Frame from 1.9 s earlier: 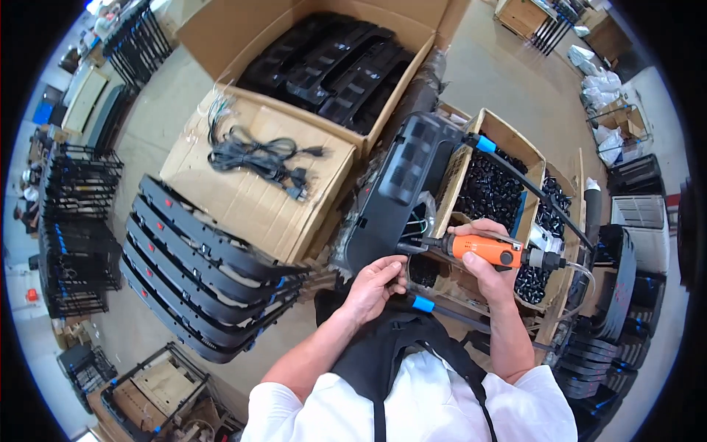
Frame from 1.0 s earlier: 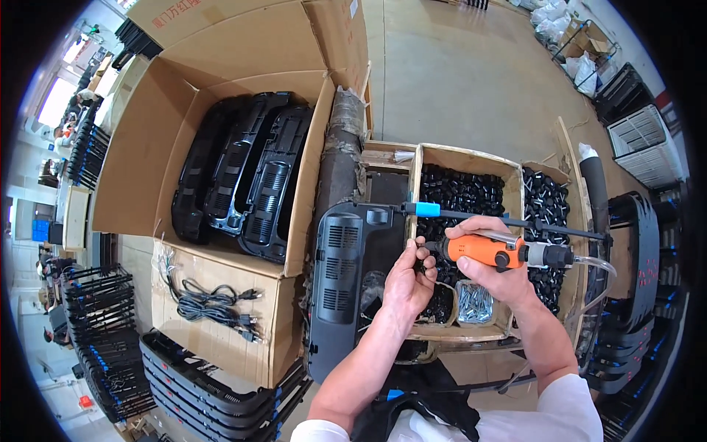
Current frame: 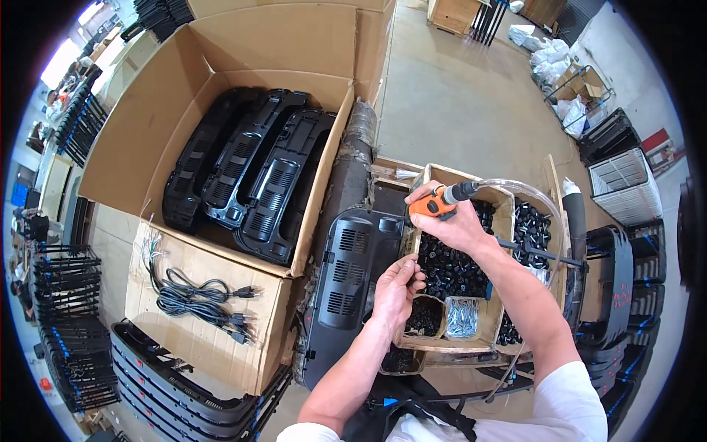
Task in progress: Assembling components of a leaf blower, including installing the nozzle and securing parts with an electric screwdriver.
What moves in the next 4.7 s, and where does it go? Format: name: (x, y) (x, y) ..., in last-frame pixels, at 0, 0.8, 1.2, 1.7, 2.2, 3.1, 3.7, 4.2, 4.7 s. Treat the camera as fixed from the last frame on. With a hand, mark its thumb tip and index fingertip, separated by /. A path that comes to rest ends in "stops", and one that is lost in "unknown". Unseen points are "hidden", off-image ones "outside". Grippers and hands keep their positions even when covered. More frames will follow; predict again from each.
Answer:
orange power screwdriver: (435, 203) (442, 203) (422, 186) (400, 184) (397, 185) (402, 218) (385, 221) (361, 213) (354, 214)
handful of small black screws: (412, 281) (396, 242) (397, 238) (401, 266) (392, 265) (367, 255) (360, 257) (390, 287) (393, 319)
left hand: (409, 259)/(416, 258) (378, 222)/(389, 222) (377, 223)/(394, 219) (391, 244)/(401, 239) (379, 242)/(392, 243) (345, 237)/(358, 232) (342, 239)/(352, 233) (376, 267)/(395, 264) (385, 299)/(399, 298)
right hand: (417, 221)/(415, 204) (417, 223)/(414, 191) (398, 205)/(396, 175) (381, 206)/(377, 187) (381, 208)/(377, 191) (373, 244)/(371, 207) (356, 245)/(354, 208) (337, 235)/(336, 207) (332, 239)/(331, 219)

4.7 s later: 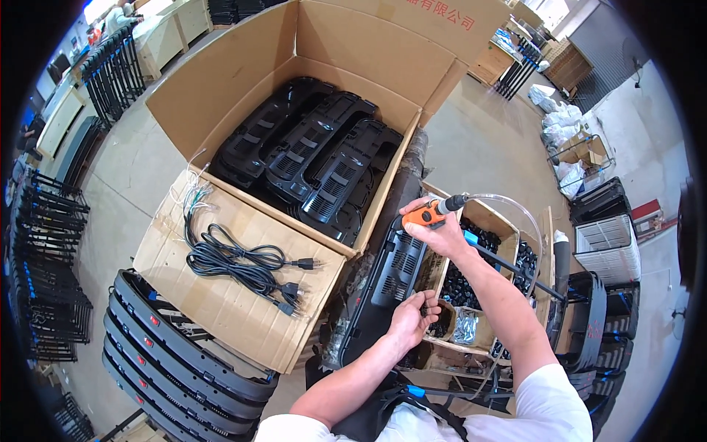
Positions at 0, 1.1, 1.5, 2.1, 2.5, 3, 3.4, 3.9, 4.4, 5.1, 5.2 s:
orange power screwdriver: (428, 213) (523, 338) (528, 359) (518, 342) (487, 293) stops
handful of small black screws: (424, 312) (405, 360) hidden hidden hidden hidden hidden hidden hidden hidden hidden
small black plastic fittings: hidden hidden hidden hidden hidden (444, 337) (423, 362) (421, 358) (423, 348) stops
silver bolts: hidden hidden hidden hidden hidden hidden hidden hidden (462, 316) (433, 349) (427, 351)
left hand: (421, 293)/(432, 294) (414, 349)/(414, 353) (431, 348)/(422, 352) (428, 290)/(427, 284) (438, 287)/(436, 279) (445, 329)/(450, 330) (432, 347)/(436, 346) (429, 350)/(428, 350) (427, 351)/(424, 349) (425, 353)/(422, 355) (422, 351)/(423, 357)
right hand: (409, 228)/(409, 212) (514, 338)/(524, 319) (524, 357)/(531, 344) (512, 340)/(515, 327) (479, 290)/(484, 284) (454, 324)/(454, 322) (454, 326)/(452, 324) (452, 319)/(454, 314) (460, 318)/(460, 318) (437, 353)/(432, 348) (433, 356)/(429, 348)

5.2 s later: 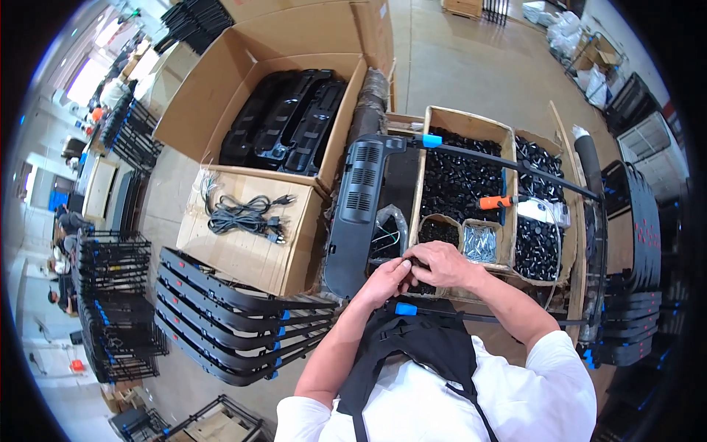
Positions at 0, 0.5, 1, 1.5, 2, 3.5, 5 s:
small black plastic fittings: (411, 263) (372, 294) (367, 271) (361, 249) (371, 239) hidden hidden
silver bolts: (409, 260) (392, 254) (375, 248) (359, 242) (364, 234) hidden hidden
left hand: (409, 263)/(415, 272) (370, 288)/(379, 282) (352, 282)/(361, 279) (359, 251)/(369, 248) (368, 234)/(380, 236) (393, 256)/(404, 257) (414, 237)/(423, 241)
right hand: (416, 264)/(411, 256) (356, 255)/(354, 242) (338, 248)/(334, 233) (359, 231)/(355, 230) (369, 240)/(368, 230) (444, 241)/(440, 234) (441, 239)/(441, 238)

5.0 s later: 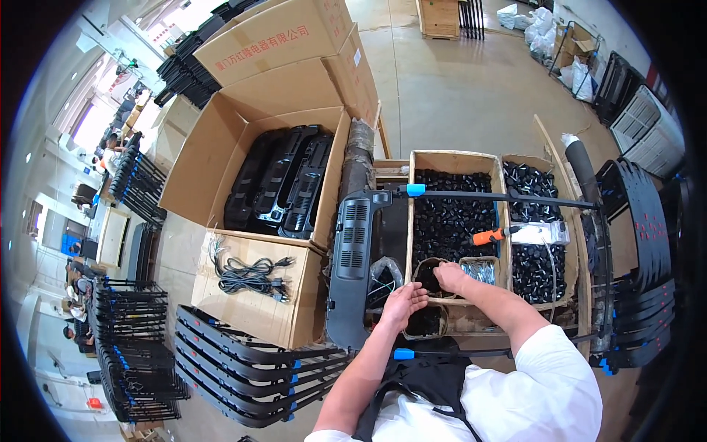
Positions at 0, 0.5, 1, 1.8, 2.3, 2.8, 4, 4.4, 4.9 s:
orange power screwdriver: (488, 236) (488, 236) (488, 236) (487, 235) (469, 222) (466, 242) (379, 214) (363, 200) (342, 198)
handful of small black screws: hidden hidden (428, 273) (424, 297) (410, 312) (401, 276) (382, 262) (387, 275) (380, 276)
left hand: (411, 283)/(420, 285) (415, 282)/(424, 285) (410, 271)/(423, 271) (421, 283)/(430, 281) (405, 297)/(413, 292) (391, 258)/(404, 257) (371, 248)/(380, 245) (381, 258)/(391, 257) (379, 261)/(390, 260)
right hand: (441, 278)/(441, 278) (439, 285)/(440, 283) (434, 276)/(432, 274) (478, 234)/(485, 236) (458, 230)/(466, 223) (451, 247)/(456, 223) (367, 225)/(375, 201) (352, 210)/(357, 188) (335, 210)/(337, 192)

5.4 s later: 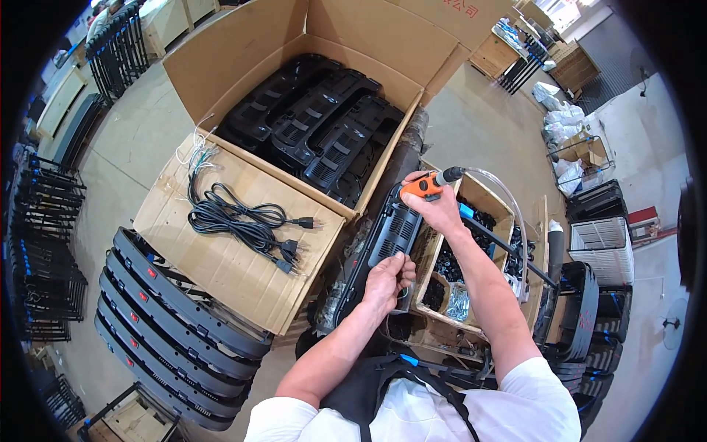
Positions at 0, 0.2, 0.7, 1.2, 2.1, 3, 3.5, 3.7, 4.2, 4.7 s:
orange power screwdriver: (423, 186) (441, 205) (458, 243) (448, 232) (420, 203) (455, 301) (452, 300) (444, 298) (413, 293) (409, 291)
handful of small black screws: (400, 276) (394, 263) (394, 255) (400, 257) hidden (385, 303) (385, 302) (381, 303) (382, 322) (377, 321)
left hand: (400, 254)/(406, 259) (390, 243)/(399, 247) (385, 235)/(394, 236) (396, 245)/(406, 241) (403, 284)/(411, 285) (376, 285)/(386, 284) (376, 286)/(387, 283) (371, 288)/(382, 284) (377, 305)/(388, 301) (368, 308)/(379, 309)
right hand: (407, 199)/(410, 182) (424, 211)/(430, 188) (439, 247)/(446, 221) (428, 236)/(436, 212) (402, 214)/(404, 200) (437, 309)/(445, 279) (434, 306)/(441, 278) (427, 305)/(434, 277) (394, 301)/(401, 272) (389, 300)/(394, 272)

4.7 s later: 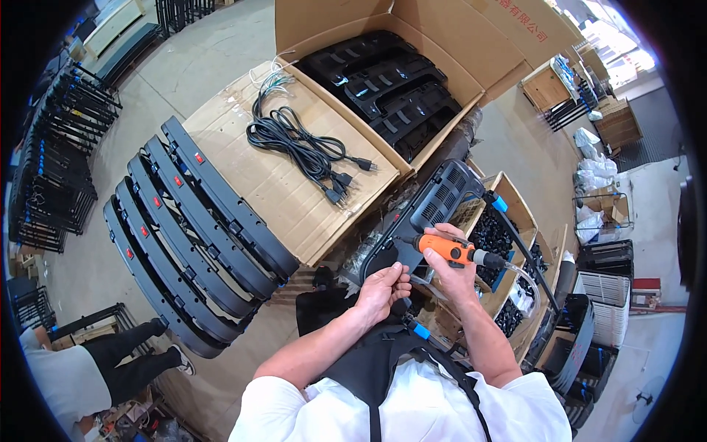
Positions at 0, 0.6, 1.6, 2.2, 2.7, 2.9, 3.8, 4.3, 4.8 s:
orange power screwdriver: (447, 249) (433, 244) (449, 272) (435, 263) (420, 263) (489, 271) (448, 400) (439, 331) (427, 319)
handful of small black screws: (401, 282) (395, 280) (388, 275) (390, 273) (390, 278) (390, 280) hidden hidden hidden
left hand: (397, 265)/(406, 270) (390, 258)/(402, 262) (383, 258)/(395, 257) (386, 256)/(395, 251) (389, 262)/(398, 260) (391, 265)/(400, 260) (449, 307)/(443, 304) (430, 324)/(406, 315) (429, 321)/(405, 314)
right hand: (428, 252)/(438, 228) (414, 251)/(417, 231) (427, 280)/(436, 251) (416, 270)/(425, 242) (405, 269)/(411, 244) (469, 274)/(485, 249) (449, 397)/(450, 394) (441, 326)/(437, 324) (411, 324)/(404, 322)

